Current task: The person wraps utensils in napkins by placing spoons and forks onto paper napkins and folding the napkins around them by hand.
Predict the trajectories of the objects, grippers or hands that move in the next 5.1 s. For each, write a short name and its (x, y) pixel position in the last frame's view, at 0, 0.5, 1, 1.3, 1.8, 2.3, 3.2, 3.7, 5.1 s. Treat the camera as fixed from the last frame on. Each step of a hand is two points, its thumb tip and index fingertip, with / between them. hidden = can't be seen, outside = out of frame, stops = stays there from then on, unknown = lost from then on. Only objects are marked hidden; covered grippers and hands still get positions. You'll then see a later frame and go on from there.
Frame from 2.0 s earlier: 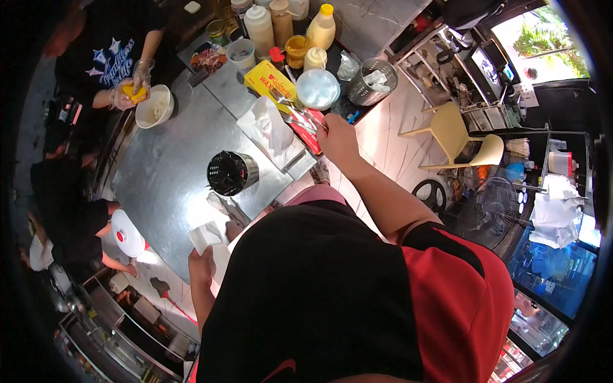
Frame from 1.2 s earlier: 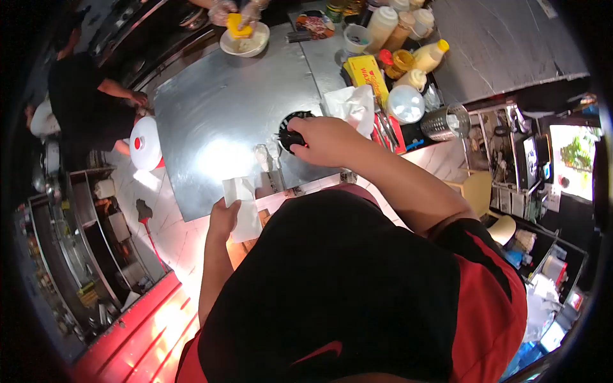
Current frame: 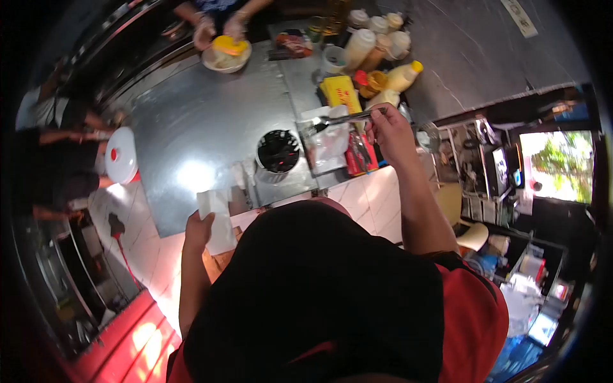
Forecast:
white paper napkin: (216, 218) (212, 212) (208, 210) (210, 210) (209, 212) (207, 212) (209, 215) (211, 218) (197, 222)
bunch of metal forks: (347, 119) (362, 134) (357, 141) (356, 142) (356, 137) stops
plastic pack of white napkins: (326, 140) (326, 140) (326, 140) (326, 140) (326, 140) (326, 140) (327, 137) (318, 129) (319, 129)
left hand: (212, 214)/(213, 210) (209, 209)/(211, 206) (207, 211)/(208, 208) (208, 211)/(210, 207) (209, 213)/(210, 209) (207, 216)/(208, 210) (208, 216)/(209, 213) (212, 219)/(213, 215) (198, 226)/(199, 222)
right hand: (374, 111)/(370, 114) (385, 147)/(381, 148) (372, 158)/(374, 161) (366, 161)/(374, 161) (362, 159)/(375, 149) (344, 172)/(347, 157) (328, 175)/(341, 159) (322, 179)/(327, 150) (331, 174)/(332, 176)

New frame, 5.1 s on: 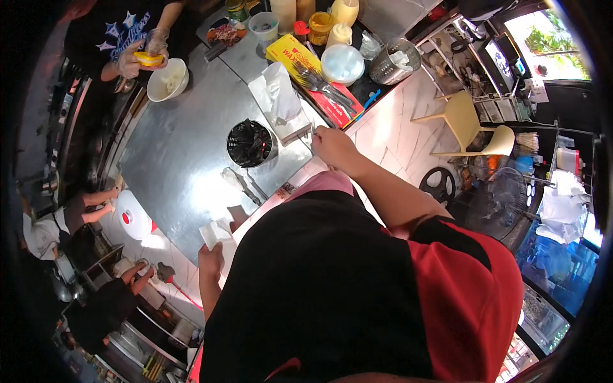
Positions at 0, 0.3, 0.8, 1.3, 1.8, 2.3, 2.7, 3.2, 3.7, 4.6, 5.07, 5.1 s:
white paper napkin: (218, 239) (223, 235) (225, 235) (219, 233) (226, 228) (231, 229) (238, 226) (240, 229) (248, 239) (248, 242) stops
left hand: (220, 243)/(220, 238) (224, 240)/(225, 235) (229, 241)/(228, 236) (222, 239)/(224, 235) (229, 236)/(231, 232) (233, 235)/(234, 231) (239, 228)/(238, 226) (243, 237)/(241, 235) (242, 237)/(242, 234) (241, 241)/(242, 237) stops
right hand: (316, 137)/(319, 138) (329, 90)/(332, 88) (320, 124)/(321, 121) (315, 136)/(319, 130) (330, 146)/(331, 142) (353, 163)/(357, 162) (348, 103)/(350, 104) (340, 103)/(345, 98) (259, 147)/(249, 143) (257, 151)/(251, 147) (243, 136)/(238, 133) (245, 133)/(239, 130)

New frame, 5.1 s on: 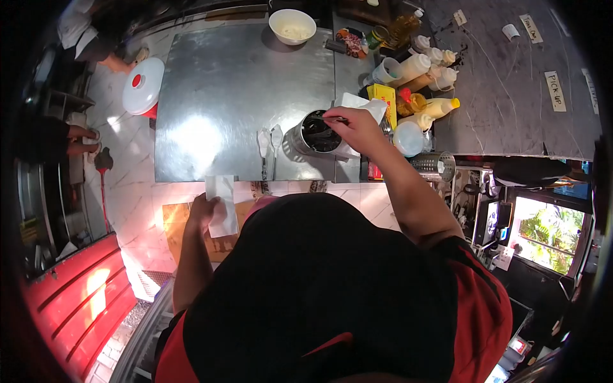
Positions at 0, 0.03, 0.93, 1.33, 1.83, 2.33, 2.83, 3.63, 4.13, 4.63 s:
white paper napkin: (221, 205) (221, 205) (222, 196) (223, 195) (221, 200) (222, 195) (222, 194) (223, 193) (224, 195) (225, 185)
bunch of metal spoons: (331, 119) (331, 119) (403, 117) (407, 112) (392, 107) (394, 110) (391, 110) (388, 107) (391, 104) (386, 103)
left hand: (218, 198)/(219, 196) (218, 199)/(219, 197) (220, 189)/(222, 186) (221, 188)/(223, 185) (220, 195)/(222, 192) (220, 189)/(222, 186) (221, 190)/(223, 186) (223, 189)/(225, 186) (224, 190)/(225, 187) (221, 178)/(222, 173)
right hand: (329, 123)/(324, 117) (332, 123)/(328, 117) (428, 120)/(425, 125) (428, 117)/(426, 119) (415, 107)/(412, 107) (415, 112)/(413, 113) (415, 113)/(412, 115) (410, 117)/(406, 119) (415, 115)/(407, 121) (423, 121)/(418, 124)

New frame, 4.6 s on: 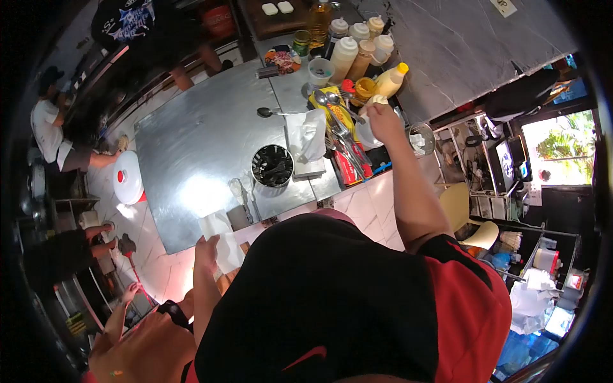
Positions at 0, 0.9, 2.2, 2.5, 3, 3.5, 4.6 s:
white paper napkin: (222, 239) (233, 196) (213, 217) (207, 214) (210, 195) (213, 198) (212, 207)
metal fork: (351, 113) (239, 167) (213, 201) (209, 198) (208, 177) (210, 183) (206, 184)
metal spoon: (280, 113) (280, 113) (276, 110) (271, 109) (207, 161) (206, 183) (201, 183)
left hand: (216, 235)/(217, 230) (228, 199)/(221, 176) (191, 207)/(193, 203) (185, 204)/(189, 201) (187, 185)/(190, 180) (193, 185)/(194, 180) (188, 193)/(188, 180)
right hand: (370, 106)/(370, 110) (277, 164)/(276, 181) (283, 113)/(284, 110) (278, 115)/(277, 111) (217, 162)/(217, 160) (213, 185)/(217, 180) (206, 192)/(192, 182)

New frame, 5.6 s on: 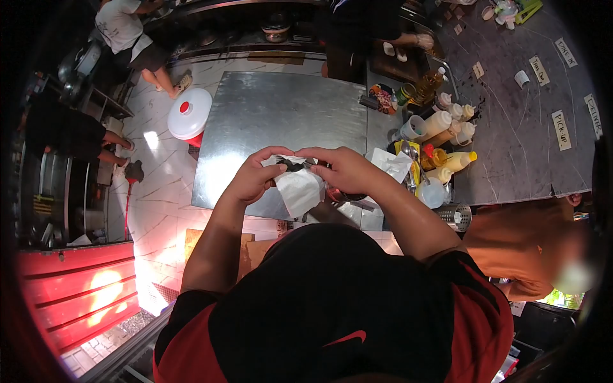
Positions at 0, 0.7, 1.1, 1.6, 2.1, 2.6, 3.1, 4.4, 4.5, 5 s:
white paper napkin: (298, 185) (295, 177) (297, 176) (291, 182) (295, 179) (292, 190) (294, 199) (309, 166) (309, 165) (310, 159)
metal fork: (311, 168) hidden hidden hidden hidden hidden (311, 183) (331, 195) (331, 196) (330, 189)
metal spoon: (308, 165) (309, 166) hidden hidden hidden hidden (309, 180) (331, 193) (331, 193) (331, 186)
left hand: (284, 167)/(290, 152) (291, 161)/(290, 158) (293, 160)/(290, 156) (285, 151)/(286, 152) (290, 153)/(290, 152) (289, 161)/(288, 157) (288, 166)/(289, 171) (292, 173)/(296, 178) (298, 176)/(298, 179) (291, 166)/(291, 172)
right hand: (314, 172)/(300, 156) (311, 171)/(306, 153) (304, 166)/(311, 168) (301, 160)/(306, 169) (301, 159)/(306, 167) (300, 169)/(304, 175) (315, 194)/(304, 171) (311, 178)/(306, 181) (312, 178)/(307, 181) (338, 154)/(341, 145)

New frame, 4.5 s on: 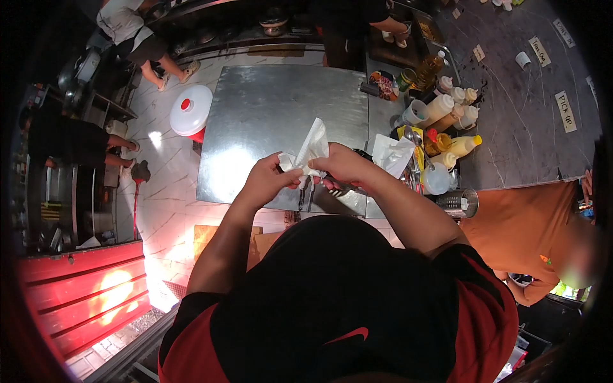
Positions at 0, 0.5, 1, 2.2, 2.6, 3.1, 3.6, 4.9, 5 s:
white paper napkin: (308, 152) (308, 146) (305, 144) (296, 159) (304, 174) (302, 175) (297, 179) (296, 192) (296, 193)
metal fork: (331, 182) (331, 176) (317, 169) hidden hidden hidden hidden hidden hidden
metal spoon: (331, 179) (332, 173) (317, 167) hidden hidden hidden hidden hidden hidden
left hand: (297, 163)/(298, 167) (290, 154)/(291, 160) (294, 152)/(296, 159) (299, 156)/(292, 155) (301, 155)/(304, 142) (300, 161)/(299, 160) (286, 152)/(291, 160) (304, 190)/(304, 181) (304, 190)/(304, 181)
right hand: (312, 165)/(307, 168) (336, 139)/(339, 130) (315, 171)/(315, 162) (304, 161)/(304, 161) (303, 165)/(306, 178) (312, 171)/(316, 182) (312, 181)/(320, 182) (314, 192)/(317, 186) (312, 191)/(319, 185)

